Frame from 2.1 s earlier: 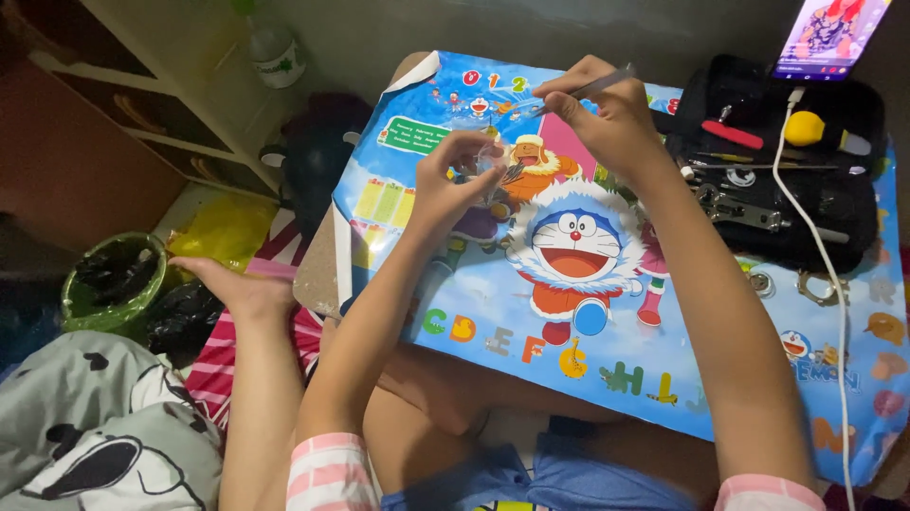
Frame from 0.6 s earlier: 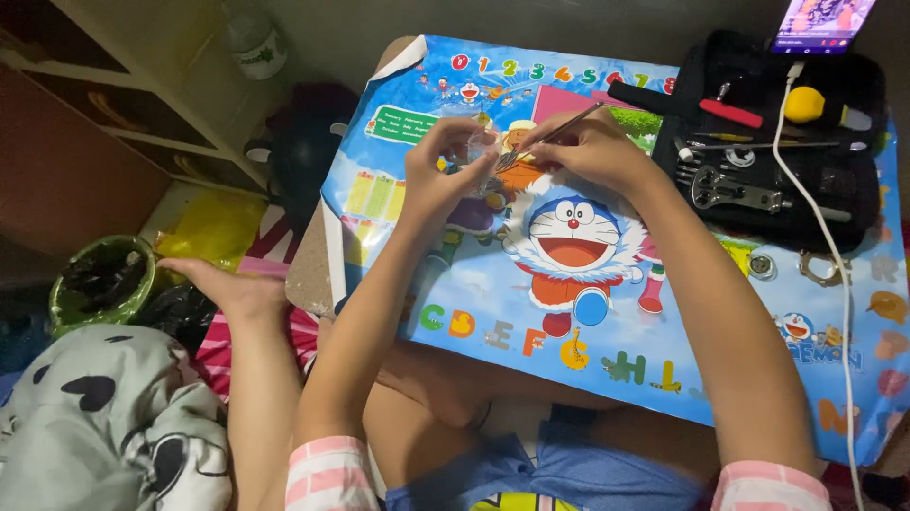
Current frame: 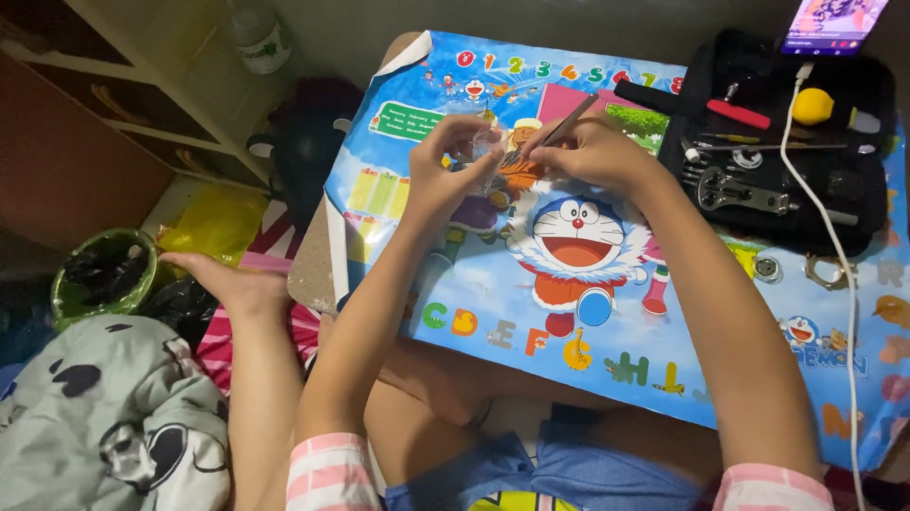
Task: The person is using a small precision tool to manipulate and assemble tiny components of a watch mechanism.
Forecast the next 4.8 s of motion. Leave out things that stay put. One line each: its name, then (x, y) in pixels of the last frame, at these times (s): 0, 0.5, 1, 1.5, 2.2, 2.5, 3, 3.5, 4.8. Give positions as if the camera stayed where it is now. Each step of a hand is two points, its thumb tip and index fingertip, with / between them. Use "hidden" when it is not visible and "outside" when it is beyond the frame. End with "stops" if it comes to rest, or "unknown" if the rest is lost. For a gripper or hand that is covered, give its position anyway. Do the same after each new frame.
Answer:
metal tweezers: (560, 126) (589, 88) (576, 75) (549, 126) (534, 136) (527, 139) (594, 72) (578, 77) (562, 117)
small clear plastic cup: (473, 145) (475, 144) (472, 140) (470, 136) (471, 136) (470, 139) (473, 142) (473, 141) (438, 126)
left hand: (507, 150)/(491, 125) (502, 156)/(490, 129) (497, 153)/(485, 125) (497, 143)/(477, 117) (495, 141)/(477, 114) (494, 143)/(478, 119) (498, 153)/(483, 126) (498, 152)/(482, 126) (462, 121)/(437, 102)
right hand: (534, 157)/(527, 155) (551, 111)/(544, 106) (532, 98)/(524, 97) (520, 154)/(518, 152) (514, 160)/(510, 159) (509, 161)/(509, 160) (547, 91)/(544, 90) (531, 95)/(530, 93) (547, 144)/(543, 143)

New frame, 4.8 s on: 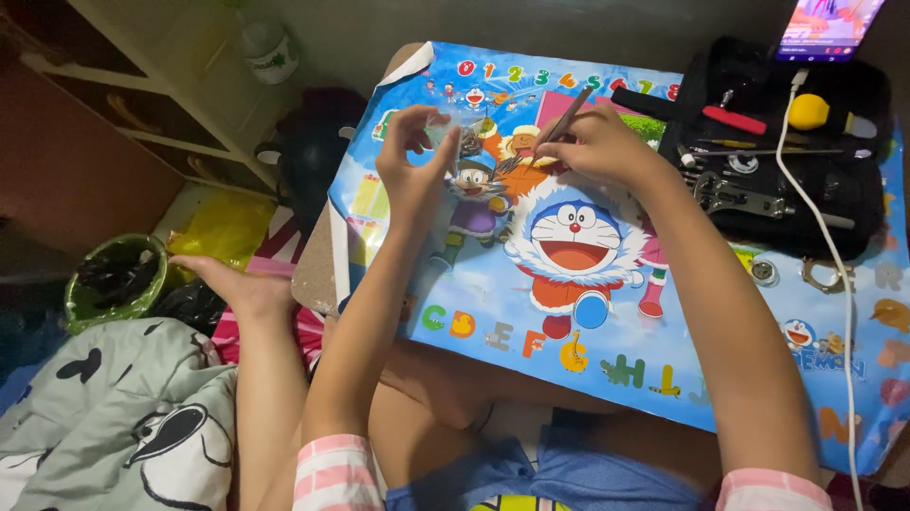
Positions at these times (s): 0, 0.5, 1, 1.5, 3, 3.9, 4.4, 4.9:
metal tweezers: (560, 124) (583, 74) (557, 96) (535, 98) (457, 21) (504, 63) (498, 67) (502, 35)
small clear plastic cup: (438, 133) (455, 138) (468, 141) (384, 107) (400, 125) (385, 123) (390, 122) (393, 122)
left hand: (461, 128)/(437, 110) (477, 149)/(457, 125) (487, 155)/(467, 134) (405, 112)/(378, 96) (419, 120)/(391, 104) stops
right hand: (546, 150)/(542, 150) (539, 94)/(536, 94) (515, 116)/(517, 115) (509, 108)/(508, 107) (423, 53)/(421, 51) (492, 94)/(510, 93) (494, 88)/(511, 91) (489, 52)/(498, 59)

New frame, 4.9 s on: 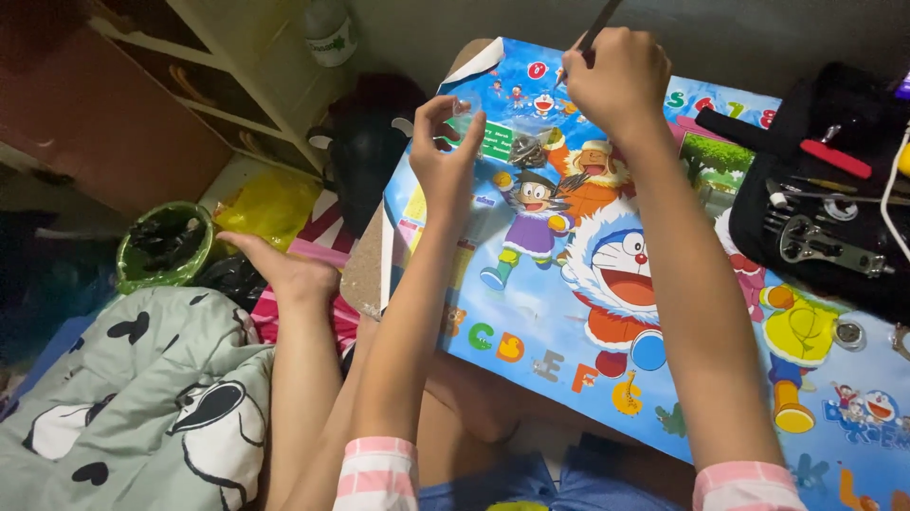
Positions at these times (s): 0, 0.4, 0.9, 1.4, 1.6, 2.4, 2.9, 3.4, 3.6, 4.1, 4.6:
metal tweezers: (590, 34) (524, 51) (535, 40) (549, 50) (547, 42) outside outside (450, 10) (444, 20) hidden hidden
small clear plastic cup: (462, 119) (477, 125) (473, 124) (442, 108) (437, 106) (436, 105) (438, 103) (438, 106) (433, 104) (438, 101) (426, 109)
left hand: (484, 118)/(455, 102) (500, 127)/(475, 104) (495, 126)/(468, 105) (462, 109)/(438, 95) (455, 105)/(432, 95) (455, 103)/(427, 92) (455, 103)/(428, 91) (453, 103)/(429, 91) (452, 101)/(428, 89) (454, 104)/(427, 92) (444, 103)/(421, 94)
right hand: (573, 52)/(581, 60) (508, 56)/(511, 72) (519, 44)/(513, 47) (523, 73)/(533, 86) (525, 57)/(526, 74) outside/(523, 5) outside (442, 25)/(450, 35) (430, 22)/(441, 24) outside unknown

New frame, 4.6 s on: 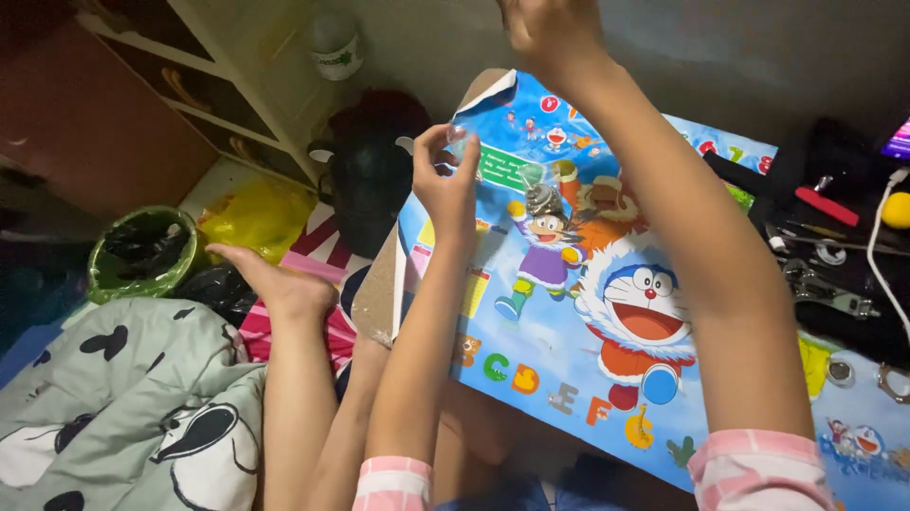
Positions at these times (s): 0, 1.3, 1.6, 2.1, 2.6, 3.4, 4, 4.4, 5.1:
metal tweezers: hidden (486, 241) (486, 236) (462, 245) (518, 204) (632, 145) (460, 245) (453, 244) (452, 239)
small clear plastic cup: (458, 145) (441, 146) (433, 145) (410, 147) (410, 146) (494, 180) (425, 155) (409, 154) (412, 156)
left hand: (477, 140)/(453, 130) (458, 151)/(433, 136) (451, 149)/(423, 136) (428, 151)/(401, 138) (428, 149)/(403, 137) (513, 179)/(492, 158) (441, 154)/(412, 142) (427, 153)/(394, 142) (429, 154)/(395, 144)

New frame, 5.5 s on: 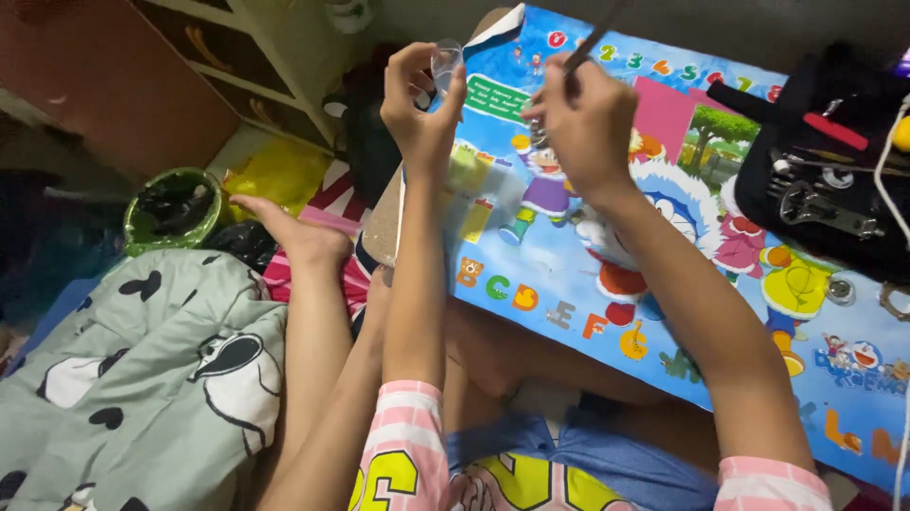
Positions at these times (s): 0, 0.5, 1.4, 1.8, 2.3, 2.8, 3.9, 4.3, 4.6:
metal tweezers: (580, 54) (648, 12) (645, 37) (594, 97) (613, 92) (593, 111) (601, 101) (610, 97) (630, 82)
small clear plastic cup: (446, 68) (536, 102) (522, 98) (501, 81) (500, 84) (509, 89) (513, 90) (516, 94) (520, 97)
left hand: (464, 68)/(433, 50) (547, 120)/(536, 79) (538, 107)/(520, 74) (519, 86)/(501, 59) (518, 88)/(497, 64) (524, 99)/(494, 49) (532, 99)/(499, 47) (533, 104)/(505, 52) (535, 110)/(510, 58)
right hand: (541, 71)/(535, 74) (601, 40)/(595, 43) (618, 67)/(620, 58) (591, 129)/(603, 125) (597, 112)/(606, 109) (585, 142)/(597, 135) (592, 130)/(589, 126) (598, 122)/(595, 117) (607, 107)/(606, 96)

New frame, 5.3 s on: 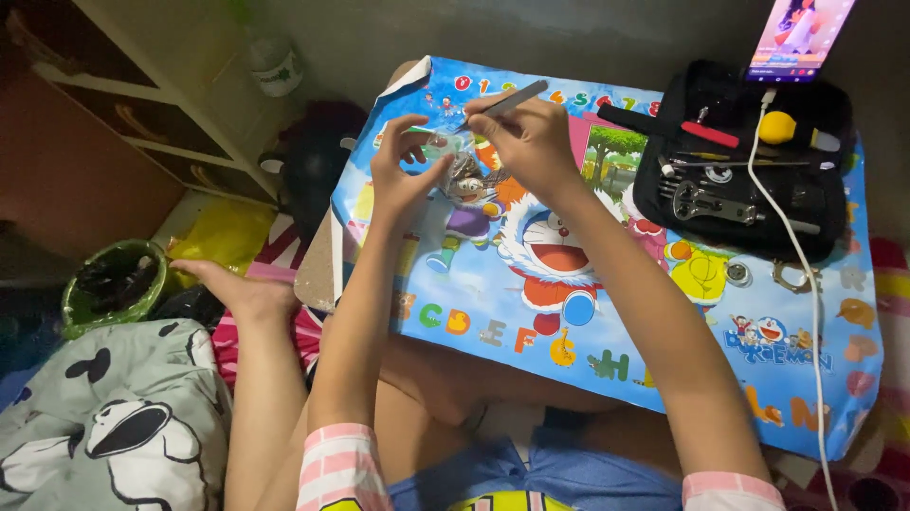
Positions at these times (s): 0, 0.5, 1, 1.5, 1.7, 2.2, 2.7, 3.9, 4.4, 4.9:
metal tweezers: (500, 106) (493, 139) (499, 155) (499, 154) (499, 151) (520, 113) (499, 109) (460, 170) (501, 112) (512, 100)
right hand: (469, 120)/(468, 107) (483, 167)/(488, 165) (490, 183)/(490, 173) (495, 184)/(489, 174) (498, 185)/(491, 172) (496, 138)/(490, 130) (467, 125)/(461, 108) (461, 191)/(463, 191) (482, 132)/(475, 122) (480, 119)/(478, 110)

